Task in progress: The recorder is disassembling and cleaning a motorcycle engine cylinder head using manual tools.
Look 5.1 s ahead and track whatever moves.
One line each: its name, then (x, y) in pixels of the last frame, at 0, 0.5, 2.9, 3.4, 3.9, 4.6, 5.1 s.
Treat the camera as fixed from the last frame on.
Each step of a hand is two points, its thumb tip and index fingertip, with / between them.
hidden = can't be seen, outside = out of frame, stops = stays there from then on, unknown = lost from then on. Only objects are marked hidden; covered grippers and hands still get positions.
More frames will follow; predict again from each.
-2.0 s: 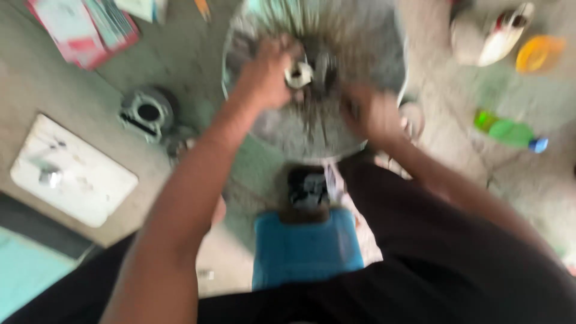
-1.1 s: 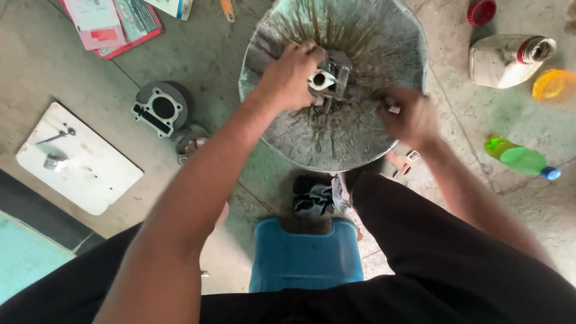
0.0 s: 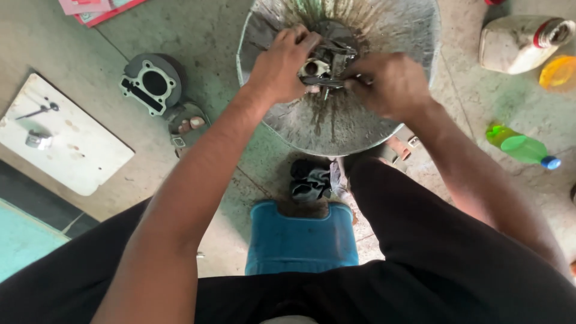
metal engine cylinder head: (324, 65) (338, 71) hidden (322, 63) (310, 46) (313, 60) (311, 64)
small dirty cleaning brush: (337, 83) (358, 90) hidden (350, 107) (371, 86) (400, 58) (367, 70)
left hand: (314, 95)/(316, 41) (326, 98)/(328, 47) unknown
right hand: (353, 82)/(351, 78) (382, 93)/(379, 87) (357, 109)/(360, 98) (359, 114)/(361, 104) (355, 91)/(353, 73) (398, 58)/(398, 59) (377, 64)/(391, 64)

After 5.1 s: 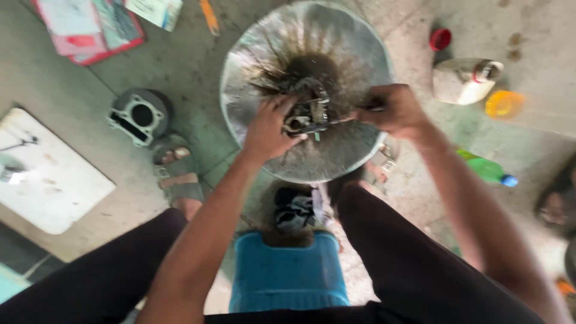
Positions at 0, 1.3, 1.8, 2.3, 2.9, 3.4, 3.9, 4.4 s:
metal engine cylinder head: (304, 110) (301, 97) (298, 93) (295, 107) (276, 131) (287, 98) (274, 94) (284, 64)
small dirty cleaning brush: (353, 115) hidden hidden (310, 161) (334, 216) (344, 240) (320, 232) (331, 243)
left hand: (305, 134)/(298, 93) (307, 121)/(297, 84) (306, 116)/(299, 76) (307, 125)/(288, 81) (295, 161)/(291, 121) (304, 135)/(296, 93) (318, 131)/(290, 81) (319, 108)/(287, 49)
right hand: (361, 110)/(373, 110) (354, 119)/(352, 107) (350, 142)/(348, 125) (320, 181)/(313, 162) (359, 264)/(350, 233) (345, 267)/(350, 239) (344, 270)/(333, 239) (345, 264)/(344, 238)

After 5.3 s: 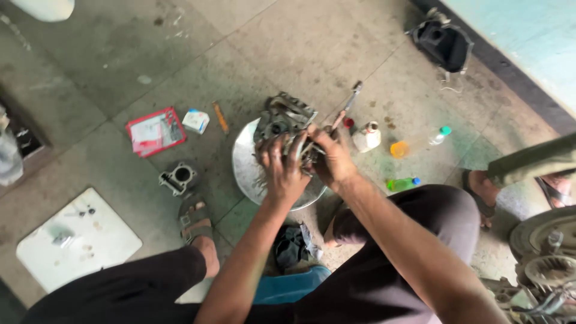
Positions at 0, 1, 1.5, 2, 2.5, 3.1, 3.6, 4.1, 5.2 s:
metal engine cylinder head: (287, 129) (250, 159) (241, 146) (246, 127) (254, 132) (242, 137) (251, 133) stops
small dirty cleaning brush: (345, 109) (275, 146) (284, 177) (290, 163) (283, 169) (282, 166) (286, 157) (286, 161) hidden
left hand: (314, 158)/(300, 132) (242, 162)/(230, 155) (224, 157)/(232, 147) (229, 135)/(244, 121) (237, 137)/(250, 127) (230, 142)/(243, 131) (233, 136)/(244, 132) (236, 136)/(240, 131) (234, 138)/(238, 127)
right hand: (316, 127)/(311, 125) (284, 163)/(289, 157) (288, 179)/(296, 180) (305, 174)/(299, 162) (289, 171)/(284, 164) (288, 173)/(279, 163) (300, 173)/(288, 161) (297, 173)/(284, 158) (302, 176)/(290, 160)

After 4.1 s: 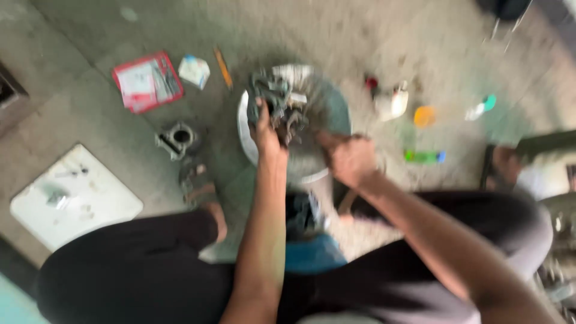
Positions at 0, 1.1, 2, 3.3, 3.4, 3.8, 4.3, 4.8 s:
metal engine cylinder head: (277, 104) (275, 101) (259, 101) (271, 88) (272, 98) (286, 90) (285, 91) (279, 92)
small dirty cleaning brush: (315, 133) hidden (324, 148) (304, 118) (306, 122) (314, 113) (313, 98) (304, 97)
left hand: (257, 100)/(260, 94) (253, 101)/(257, 88) (261, 113)/(257, 102) (272, 105)/(284, 96) (273, 105)/(284, 94) (282, 109)/(298, 100) (284, 108)/(296, 103) (275, 108)/(291, 101)
right hand: (326, 147)/(313, 130) (329, 150)/(318, 131) (327, 156)/(326, 142) (317, 144)/(322, 123) (315, 141)/(322, 122) (315, 138)/(321, 126) (308, 127)/(315, 116) (302, 126)/(309, 108)

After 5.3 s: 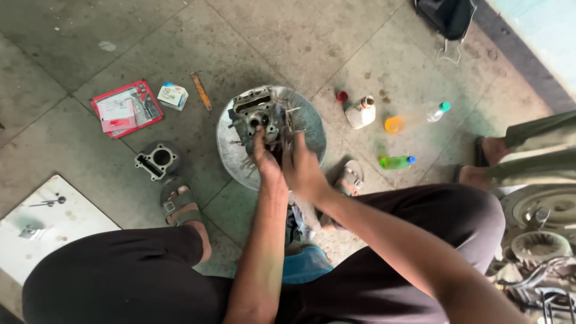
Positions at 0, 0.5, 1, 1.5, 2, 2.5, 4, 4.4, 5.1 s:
metal engine cylinder head: (259, 118) (264, 117) (256, 123) (228, 151) (253, 141) (257, 142) (252, 140) (230, 141) (237, 140)
small dirty cleaning brush: (287, 133) (284, 140) (315, 122) (301, 140) (282, 165) (281, 148) (277, 155) (289, 136) (283, 157)
left hand: (262, 129)/(275, 124) (261, 130)/(273, 123) (252, 137)/(257, 130) (219, 163)/(230, 152) (253, 152)/(261, 147) (259, 154)/(270, 148) (258, 157)/(265, 149) (225, 153)/(235, 144) (221, 154)/(238, 136)
right hand: (287, 152)/(293, 137) (287, 157)/(290, 137) (310, 150)/(316, 137) (292, 170)/(297, 168) (293, 177)/(286, 158) (288, 168)/(288, 153) (280, 165)/(282, 154) (295, 159)/(294, 145) (307, 180)/(299, 156)

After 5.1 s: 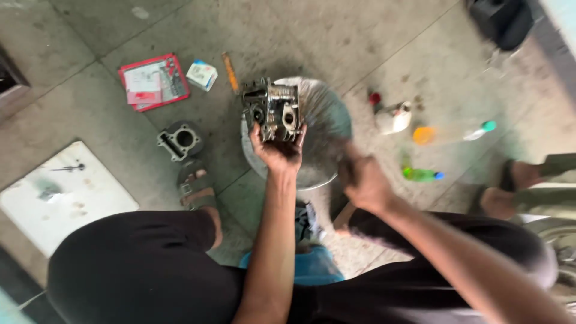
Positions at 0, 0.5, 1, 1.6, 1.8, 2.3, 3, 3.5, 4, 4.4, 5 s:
metal engine cylinder head: (272, 112) (280, 118) (279, 117) (279, 116) (275, 111) (283, 119) (290, 114) (302, 124) (307, 120) (310, 112) (305, 112)
small dirty cleaning brush: (319, 135) (313, 151) (317, 127) (324, 127) (333, 149) (329, 122) (345, 103) (326, 139) (328, 129) (327, 127) (317, 143)
left hand: (255, 124)/(273, 108) (264, 132)/(285, 113) (265, 130)/(279, 115) (267, 131)/(279, 118) (268, 129)/(276, 119) (286, 132)/(259, 119) (292, 121)/(265, 111) (306, 125)/(282, 116) (310, 122)/(286, 111) (299, 124)/(285, 112) (283, 113)/(275, 105)
right hand: (342, 162)/(336, 136) (317, 171)/(321, 159) (321, 151)/(323, 135) (330, 144)/(326, 129) (339, 158)/(336, 142) (334, 131)/(337, 124) (352, 123)/(347, 104) (329, 148)/(329, 125) (335, 143)/(333, 115) (330, 151)/(331, 139) (333, 158)/(329, 132)

